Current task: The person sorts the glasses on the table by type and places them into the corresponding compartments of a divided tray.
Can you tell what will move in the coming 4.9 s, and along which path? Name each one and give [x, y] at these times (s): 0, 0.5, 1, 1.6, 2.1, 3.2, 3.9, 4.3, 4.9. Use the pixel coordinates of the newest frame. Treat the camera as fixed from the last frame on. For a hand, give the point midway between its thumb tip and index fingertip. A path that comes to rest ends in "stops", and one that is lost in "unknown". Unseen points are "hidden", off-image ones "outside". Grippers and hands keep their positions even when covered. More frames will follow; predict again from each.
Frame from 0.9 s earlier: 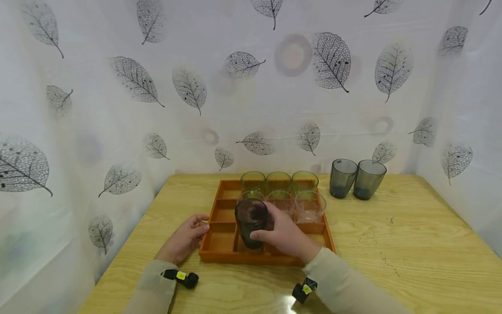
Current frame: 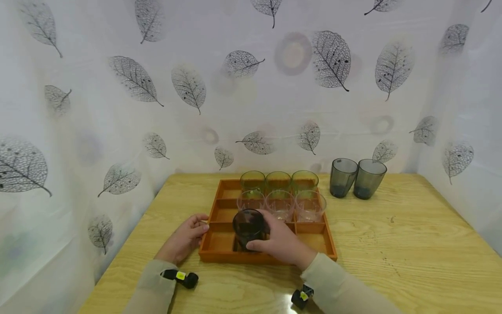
right hand: [247, 226] [246, 227] [253, 219] [277, 196] [301, 181] [371, 154] [376, 164] [373, 171] [371, 173]

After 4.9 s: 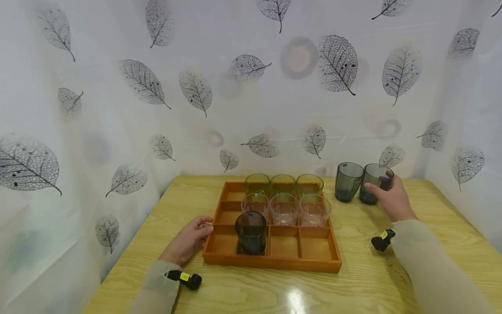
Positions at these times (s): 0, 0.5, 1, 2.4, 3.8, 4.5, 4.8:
dark gray glass: [373, 184] [376, 185] [380, 187] [362, 196] [294, 223] [285, 232] [284, 233]
right hand: [378, 178] [381, 178] [386, 180] [366, 188] [295, 216] [286, 226] [285, 227]

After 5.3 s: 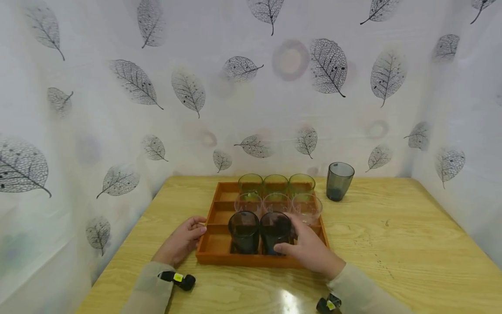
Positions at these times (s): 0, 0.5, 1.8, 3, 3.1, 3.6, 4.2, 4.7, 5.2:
dark gray glass: [339, 181] [339, 181] [339, 181] [339, 181] [339, 181] [337, 181] [342, 184] [345, 190] [341, 200]
right hand: [277, 227] [277, 228] [314, 191] [346, 166] [344, 167] [340, 168] [346, 171] [350, 175] [345, 186]

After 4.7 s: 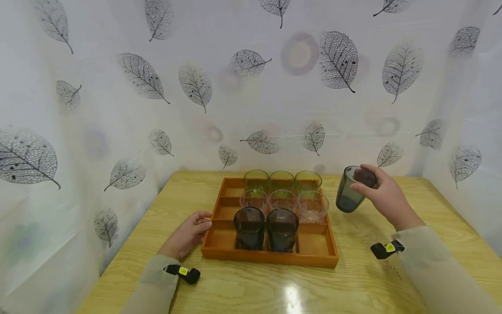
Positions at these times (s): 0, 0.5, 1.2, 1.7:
dark gray glass: [354, 188] [350, 199] [330, 219] [320, 231]
right hand: [358, 174] [353, 184] [331, 206] [319, 221]

